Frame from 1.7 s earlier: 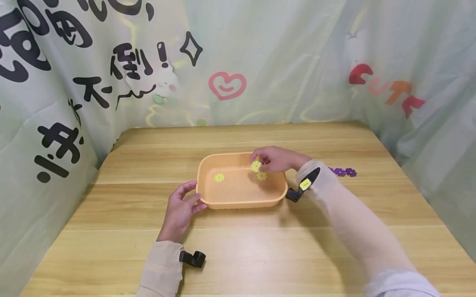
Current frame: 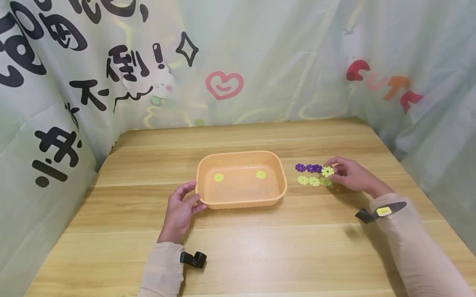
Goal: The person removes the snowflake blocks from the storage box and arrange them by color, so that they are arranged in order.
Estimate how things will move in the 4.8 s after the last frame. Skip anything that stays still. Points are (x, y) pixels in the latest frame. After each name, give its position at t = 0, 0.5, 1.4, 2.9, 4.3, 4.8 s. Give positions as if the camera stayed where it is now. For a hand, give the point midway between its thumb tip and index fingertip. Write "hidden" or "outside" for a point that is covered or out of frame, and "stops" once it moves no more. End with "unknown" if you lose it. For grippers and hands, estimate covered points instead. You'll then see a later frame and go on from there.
yellow snowflake block: (327, 172) (336, 176) (336, 180) hidden (337, 181) (337, 181)
right hand: (332, 173) (340, 178) (340, 182) (257, 162) (223, 179) (225, 183)

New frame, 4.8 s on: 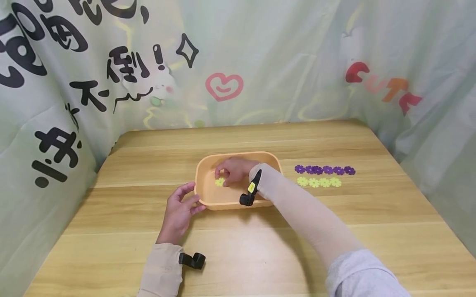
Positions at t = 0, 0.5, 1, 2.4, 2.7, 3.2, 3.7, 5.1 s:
yellow snowflake block: (220, 181) (224, 185) (229, 174) (274, 154) (291, 155) (312, 161) (335, 168) (347, 181)
right hand: (224, 184) (229, 187) (231, 179) (276, 156) (292, 157) (314, 163) (338, 169) (349, 184)

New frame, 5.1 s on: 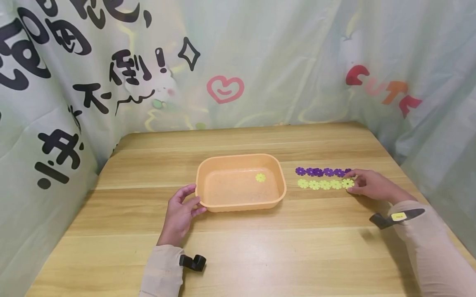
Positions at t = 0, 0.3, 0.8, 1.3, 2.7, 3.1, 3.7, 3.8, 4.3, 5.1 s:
yellow snowflake block: (260, 177) (260, 177) (260, 177) (260, 177) (260, 177) (251, 179) (240, 181) (240, 180) (242, 182) (255, 167)
right hand: (350, 186) (350, 185) (348, 182) (324, 169) (257, 172) unknown

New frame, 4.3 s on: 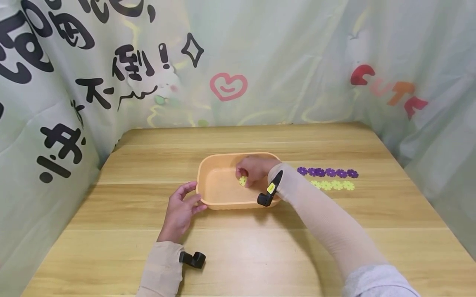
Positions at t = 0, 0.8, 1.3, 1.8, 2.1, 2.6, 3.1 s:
yellow snowflake block: (243, 181) (257, 166) (274, 160) (303, 161) (317, 166) (342, 173) (360, 181)
right hand: (248, 184) (256, 173) (276, 164) (304, 164) (318, 169) (344, 175) (361, 181)

